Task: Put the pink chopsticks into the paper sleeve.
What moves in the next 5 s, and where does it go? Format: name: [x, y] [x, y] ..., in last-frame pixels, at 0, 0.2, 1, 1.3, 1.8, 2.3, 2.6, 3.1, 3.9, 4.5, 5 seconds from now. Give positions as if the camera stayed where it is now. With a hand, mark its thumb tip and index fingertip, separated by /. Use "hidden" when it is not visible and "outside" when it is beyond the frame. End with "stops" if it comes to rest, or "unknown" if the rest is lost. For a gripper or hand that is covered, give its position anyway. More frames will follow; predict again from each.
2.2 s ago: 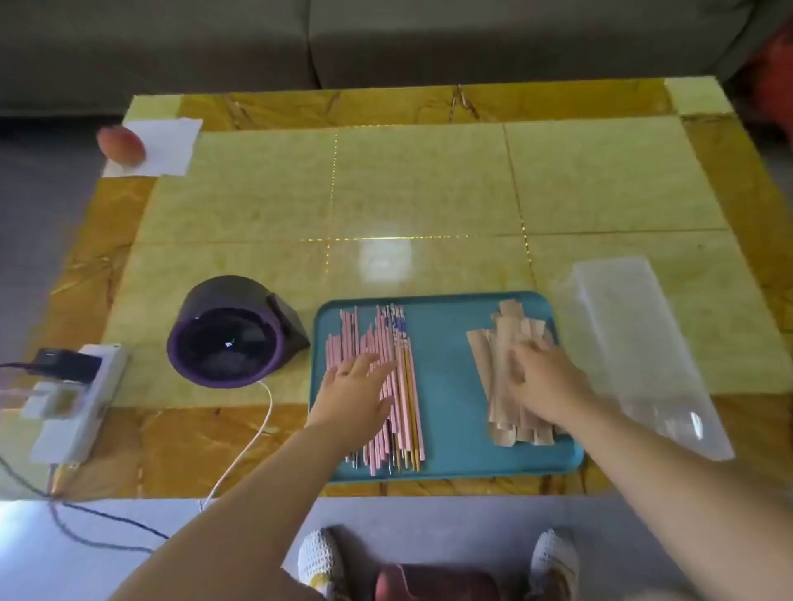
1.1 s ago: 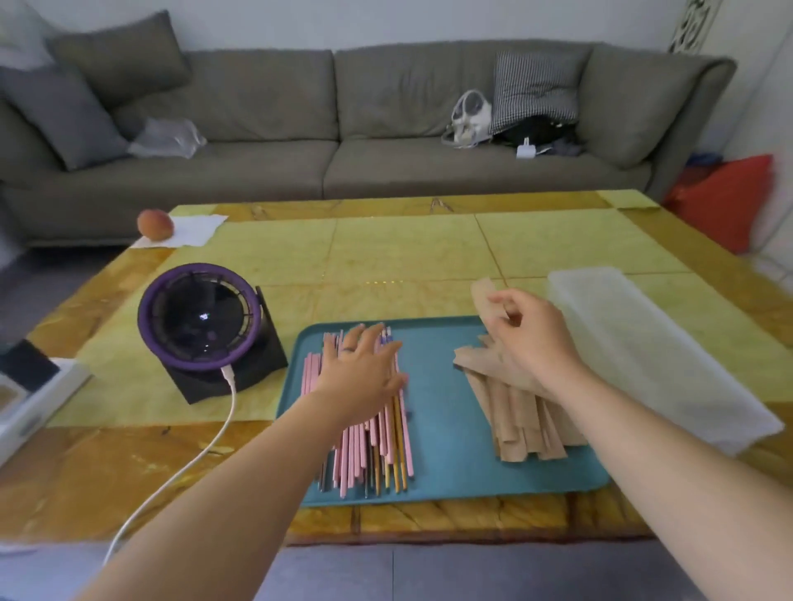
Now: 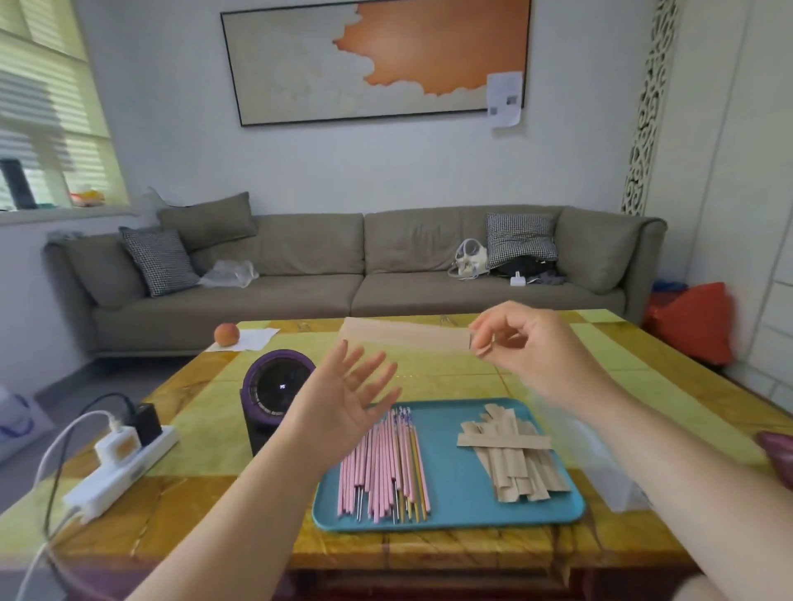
brown paper sleeve: [406, 335] [391, 373] [405, 420] [352, 415] [350, 423] [343, 425] [347, 428] [347, 427] [349, 429] stops
left hand: [350, 339]/[373, 342] [355, 359]/[394, 350] [411, 418]/[411, 412] [377, 390]/[377, 409] [359, 388]/[372, 388] [345, 386]/[359, 387] [349, 389]/[364, 390] [350, 390]/[363, 388] [351, 392]/[365, 390] stops
right hand: [468, 350]/[477, 351] [457, 385]/[453, 387] [388, 397]/[379, 386] [367, 390]/[354, 372] [400, 404]/[392, 401] [417, 450]/[420, 437] [420, 448]/[422, 437] [404, 436]/[399, 437] [427, 461]/[414, 466] [425, 453]/[421, 460] [422, 449]/[415, 453]

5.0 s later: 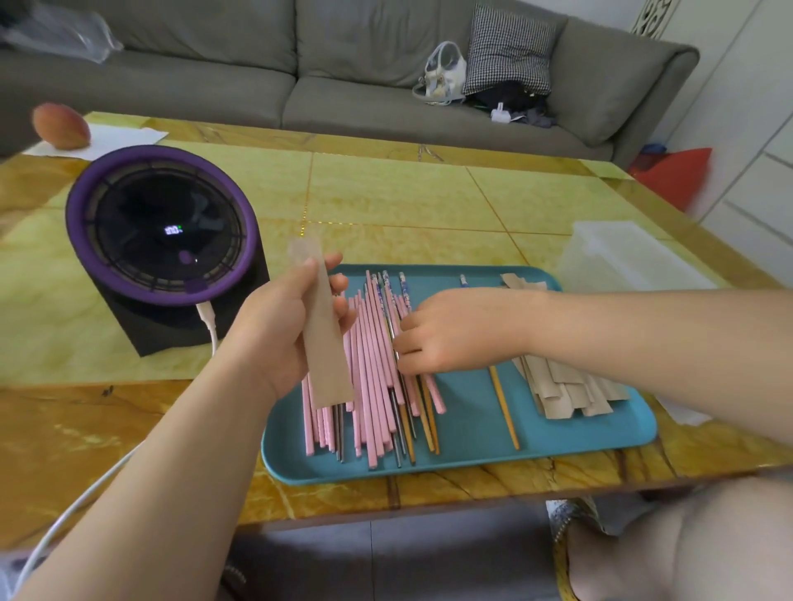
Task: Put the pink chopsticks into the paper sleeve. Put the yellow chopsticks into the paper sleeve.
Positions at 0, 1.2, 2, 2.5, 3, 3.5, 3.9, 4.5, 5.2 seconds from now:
brown paper sleeve: [321, 323] [352, 345] [354, 338] [348, 348] [362, 348] [361, 341] [428, 244] [393, 270] [393, 270]
pair of pink chopsticks: [418, 359] [473, 185] [442, 239] [457, 223] [427, 263] [402, 265] [452, 245] [452, 273] [452, 273]
brown paper sleeve: [530, 319] [530, 319] [530, 319] [530, 319] [530, 319] [530, 319] [530, 319] [501, 320] [397, 275]
left hand: [319, 258]/[349, 254] [376, 267]/[412, 317] [383, 286]/[421, 308] [386, 296]/[416, 319] [392, 295]/[430, 319] [389, 280]/[429, 302] [361, 270]/[358, 242] [390, 328]/[390, 300] [405, 267]/[425, 271]
right hand: [430, 341]/[422, 350] [478, 136]/[458, 166] [430, 190]/[422, 223] [479, 132]/[460, 162] [404, 195]/[401, 214] [396, 241]/[380, 214] [494, 231]/[493, 231] [483, 328]/[476, 302] [396, 230]/[394, 230]

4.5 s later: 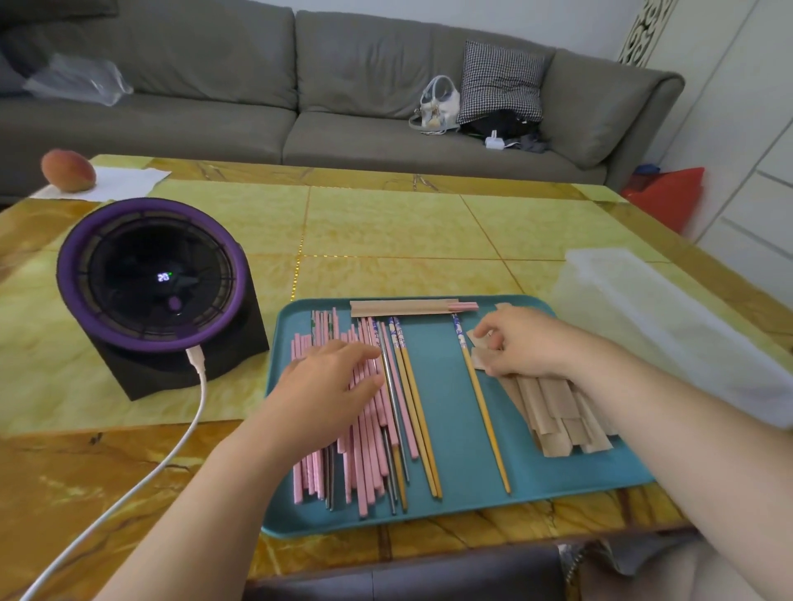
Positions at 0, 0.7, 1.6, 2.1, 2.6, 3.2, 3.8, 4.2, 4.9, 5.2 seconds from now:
brown paper sleeve: [493, 359] [370, 342] [316, 334] [306, 340] [300, 345] [304, 343] [299, 339] [294, 348] [335, 377] [332, 379]
pair of yellow chopsticks with patterned tops: [481, 401] [481, 401] [426, 413] [442, 412] [446, 402] [432, 409] [458, 403] [494, 363] [460, 249] [478, 234]
left hand: [384, 367]/[384, 337] [393, 310]/[415, 311] [343, 295]/[369, 296] [337, 290]/[368, 298] [331, 291]/[364, 302] [332, 291]/[365, 302] [327, 291]/[356, 298] [320, 324]/[333, 305] [359, 312]/[391, 358] [364, 318]/[388, 370]
right hand: [480, 361]/[472, 334] [384, 274]/[382, 273] [406, 355]/[411, 333] [414, 361]/[428, 307] [422, 349]/[434, 327] [415, 362]/[419, 343] [421, 357]/[430, 364] [414, 319]/[420, 326] [472, 163]/[455, 199] [495, 158]/[476, 191]

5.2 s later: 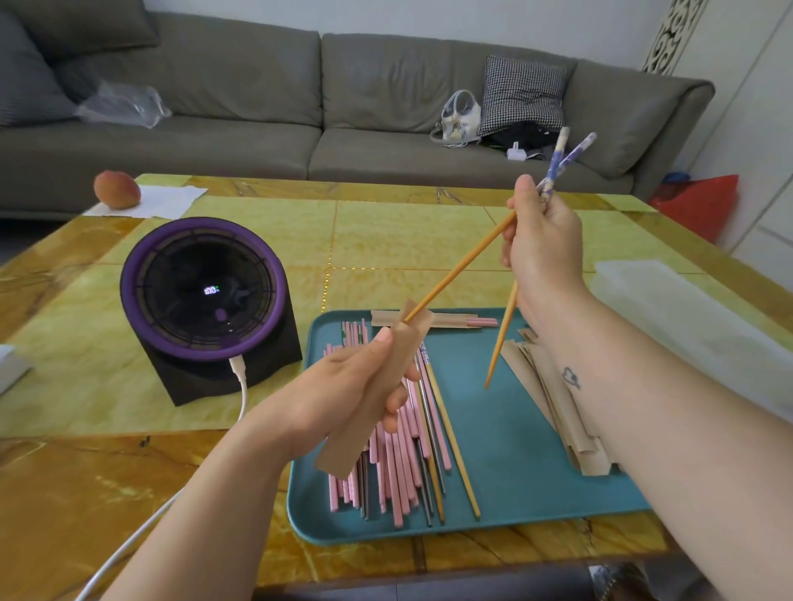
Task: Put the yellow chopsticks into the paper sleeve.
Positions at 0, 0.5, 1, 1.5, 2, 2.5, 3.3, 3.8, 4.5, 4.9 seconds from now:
brown paper sleeve: [375, 390] [373, 390] [358, 389] [353, 405] [351, 420] [350, 422] [387, 324] [379, 314] [390, 326] [390, 326]
pair of yellow chopsticks with patterned tops: [508, 248] [461, 299] [452, 307] [457, 269] [420, 310] [415, 319] [435, 302] [435, 307] [442, 330] [442, 330]
left hand: [397, 331]/[420, 382] [401, 336]/[429, 369] [390, 327]/[417, 356] [400, 358]/[417, 373] [403, 356]/[425, 374] [403, 359]/[425, 377] [347, 318]/[360, 326] [342, 295]/[342, 276] [417, 389]/[421, 356] [418, 391]/[420, 356]
right hand: [525, 174]/[506, 207] [424, 259]/[422, 282] [446, 231]/[430, 258] [528, 142]/[503, 194] [429, 239]/[429, 267] [453, 224]/[453, 199] [504, 249]/[502, 244] [480, 314]/[477, 301] [512, 329]/[501, 325] [504, 379]/[515, 367]

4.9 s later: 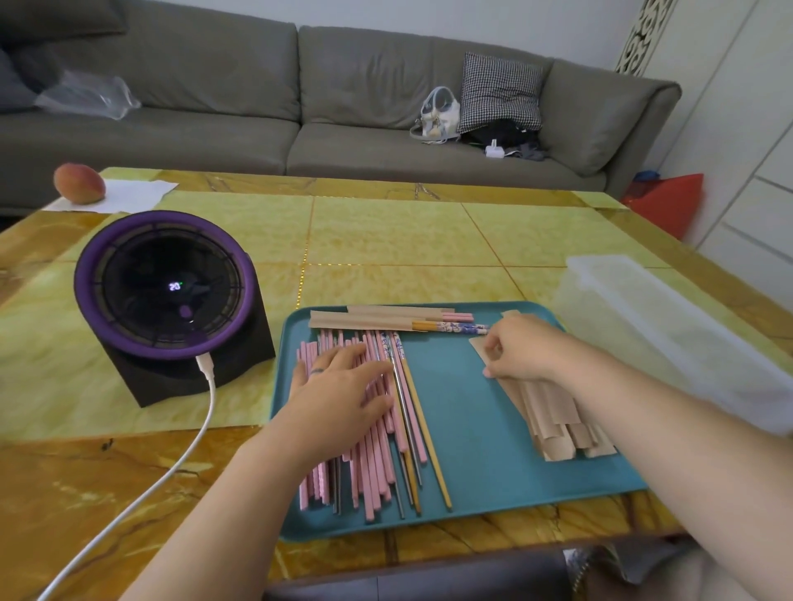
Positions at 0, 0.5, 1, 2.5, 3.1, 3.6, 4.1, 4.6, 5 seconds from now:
brown paper sleeve: [506, 382] [504, 386] [477, 377] [301, 331] [300, 336] [299, 336] [297, 336] [299, 342] [342, 391]
pair of yellow chopsticks with patterned tops: [419, 418] [419, 418] [419, 418] [419, 418] [457, 378] [407, 396] [412, 418] [460, 379] [512, 258]
left hand: [392, 386]/[395, 351] [393, 388]/[395, 352] [391, 391]/[394, 355] [318, 286]/[329, 296] [322, 296]/[334, 289] [323, 297]/[335, 288] [320, 297]/[332, 287] [320, 301]/[336, 295] [359, 317]/[396, 347]
right hand: [479, 372]/[490, 361] [490, 356]/[468, 331] [462, 378]/[449, 336] [405, 370]/[401, 351] [413, 353]/[405, 356] [398, 351]/[405, 365] [385, 371]/[402, 375] [412, 341]/[410, 351] [501, 205]/[483, 229]

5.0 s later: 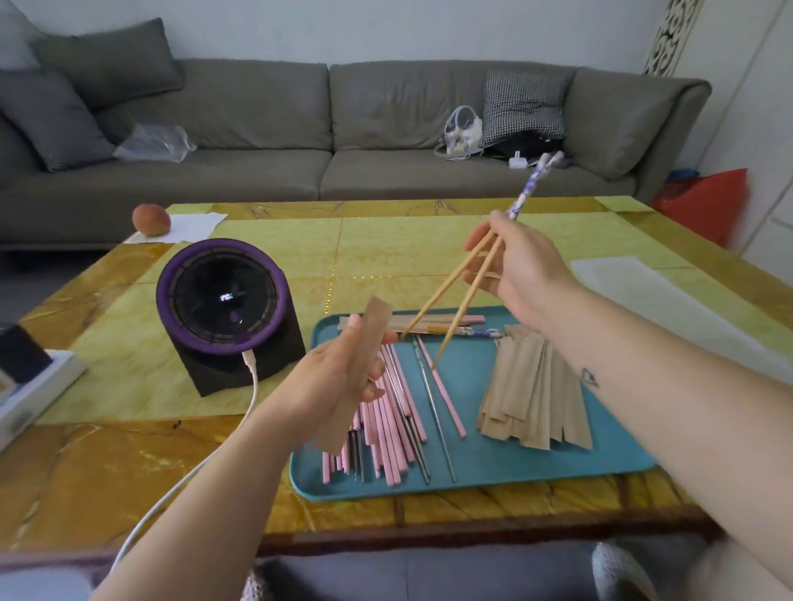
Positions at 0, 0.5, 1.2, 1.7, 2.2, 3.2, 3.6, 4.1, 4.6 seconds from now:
brown paper sleeve: [353, 375] [403, 378] [416, 381] [425, 395] [410, 379] [422, 392] [416, 390] [404, 360] [405, 311]
pair of yellow chopsticks with patterned tops: [483, 260] [522, 254] [503, 300] [500, 324] [490, 321] [491, 321] [479, 325] [450, 328] [454, 301]
left hand: [366, 315]/[400, 342] [425, 326]/[447, 367] [438, 333]/[467, 368] [458, 357]/[475, 386] [443, 338]/[458, 356] [459, 369]/[467, 384] [450, 365]/[461, 382] [418, 356]/[425, 369] [365, 303]/[376, 304]
right hand: [488, 217]/[471, 238] [537, 217]/[525, 232] [498, 261]/[492, 277] [489, 279]/[484, 294] [501, 274]/[482, 283] [506, 268]/[496, 285] [517, 262]/[514, 248] [495, 288]/[484, 281] [507, 288]/[502, 283]

